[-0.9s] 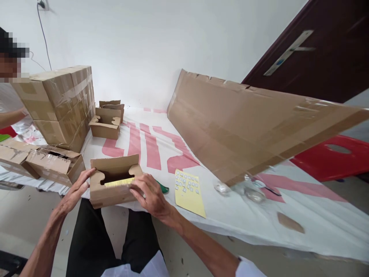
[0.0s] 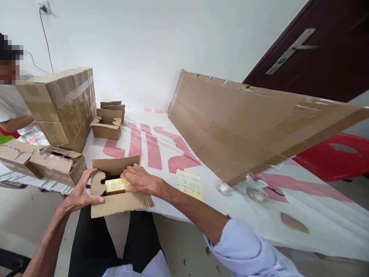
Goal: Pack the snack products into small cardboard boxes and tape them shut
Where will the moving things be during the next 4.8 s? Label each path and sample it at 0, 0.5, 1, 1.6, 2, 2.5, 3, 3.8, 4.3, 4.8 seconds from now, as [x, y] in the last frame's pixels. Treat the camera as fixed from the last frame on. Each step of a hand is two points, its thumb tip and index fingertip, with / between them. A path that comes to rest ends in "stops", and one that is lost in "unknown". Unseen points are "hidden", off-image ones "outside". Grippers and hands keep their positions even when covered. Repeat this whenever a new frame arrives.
small cardboard box: [118, 189] [120, 192] [123, 189] [123, 189] [123, 189] [123, 189] [123, 189] [124, 182] [121, 173] [120, 179]
yellow snack box: [118, 185] [120, 163] [120, 159] [109, 131] [114, 138] [113, 122] [115, 115] [127, 147] [129, 137] [131, 126]
left hand: [104, 197]/[99, 170] [105, 190]/[98, 164] [101, 169]/[97, 150] [101, 140]/[97, 136] [106, 147]/[103, 145] [104, 134]/[100, 126] [103, 129]/[98, 117] [108, 200]/[106, 174] [102, 190]/[98, 175] [131, 212]/[131, 210]
right hand: [125, 188]/[124, 183] [130, 163]/[126, 155] [127, 150]/[121, 144] [123, 135]/[120, 129] [122, 140]/[120, 140] [130, 126]/[127, 116] [134, 120]/[131, 109] [133, 155]/[136, 151] unknown

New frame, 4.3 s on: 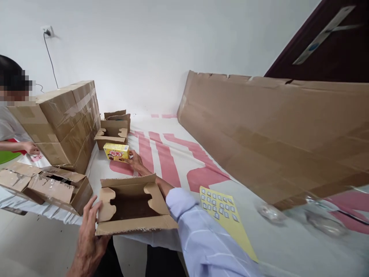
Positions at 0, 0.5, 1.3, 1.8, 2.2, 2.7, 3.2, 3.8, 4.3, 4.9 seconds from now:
small cardboard box: [131, 206] [131, 209] [110, 151] [112, 141] [113, 137] [113, 141] stops
yellow snack box: [138, 154] [139, 141] [139, 141] [139, 141] [139, 141] hidden hidden hidden hidden hidden
small cardboard box: [61, 189] [61, 189] [61, 189] [61, 189] [61, 189] [61, 189] [78, 196] [108, 203] [131, 201] [136, 202]
left hand: [109, 224]/[103, 203] [148, 255]/[148, 250] [120, 163]/[117, 169] [121, 150]/[118, 154] [127, 146]/[124, 145] [92, 208]/[101, 171] [78, 204]/[90, 172] [85, 208]/[82, 180] [107, 230]/[98, 186] [124, 230]/[111, 196]

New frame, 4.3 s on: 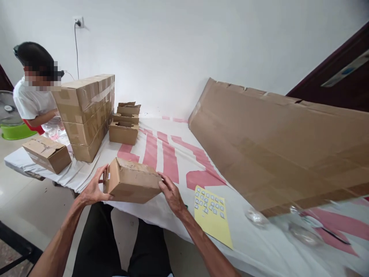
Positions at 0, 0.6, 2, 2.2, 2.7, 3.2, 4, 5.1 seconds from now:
small cardboard box: [134, 182] [139, 180] hidden [129, 177] [121, 178] [118, 178] [126, 185] [126, 186]
small white sticker: hidden [123, 175] hidden [175, 188] [220, 207] [210, 203] hidden hidden
left hand: [113, 196]/[109, 164] [127, 198]/[120, 171] unknown
right hand: [159, 180]/[156, 173] [177, 179]/[174, 175] [124, 182]/[122, 183] [180, 189]/[175, 191] [223, 208]/[220, 210] [215, 206]/[213, 207] [175, 190]/[170, 187] [154, 167]/[152, 170]

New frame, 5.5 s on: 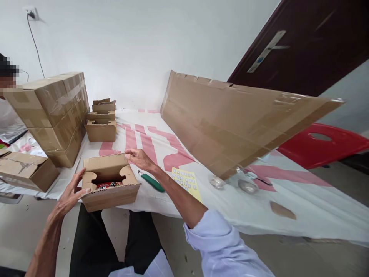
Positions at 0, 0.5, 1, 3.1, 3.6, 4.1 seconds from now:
left hand: [90, 185]/[86, 167] [94, 191]/[89, 171] [95, 193]/[92, 174] unknown
right hand: [124, 156]/[122, 156] [121, 158]/[122, 159] [118, 155]/[122, 159] [222, 165]/[216, 167] [217, 170]/[214, 173] [215, 173]/[216, 178]

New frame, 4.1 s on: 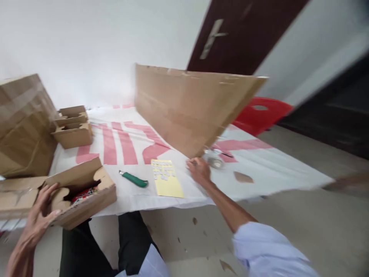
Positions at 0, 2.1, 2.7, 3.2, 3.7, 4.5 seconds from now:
small cardboard box: [82, 195] hidden [83, 203] [85, 205] stops
red snack bag: [84, 195] [84, 195] [84, 195] [82, 206] [86, 204] [59, 168]
right hand: [186, 160]/[188, 163] [184, 157]/[186, 161] [184, 158]/[185, 161] [91, 198]/[94, 200] [97, 196]/[98, 197] [82, 152]/[81, 157]

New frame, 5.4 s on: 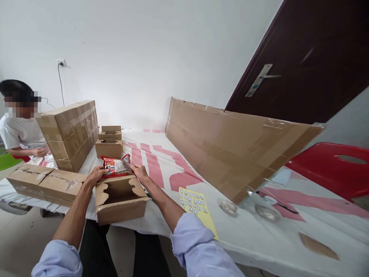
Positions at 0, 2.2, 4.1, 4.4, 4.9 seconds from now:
small cardboard box: [121, 200] [124, 201] [107, 151] [106, 148] [108, 146]
red snack bag: [117, 166] [108, 159] hidden hidden hidden
left hand: [110, 165]/[110, 170] [123, 236]/[123, 229] [115, 157]/[109, 159] [112, 153]/[108, 156] unknown
right hand: [127, 163]/[130, 169] [124, 162]/[121, 163] [162, 198]/[158, 201] [164, 200]/[159, 202] [165, 199]/[161, 200]

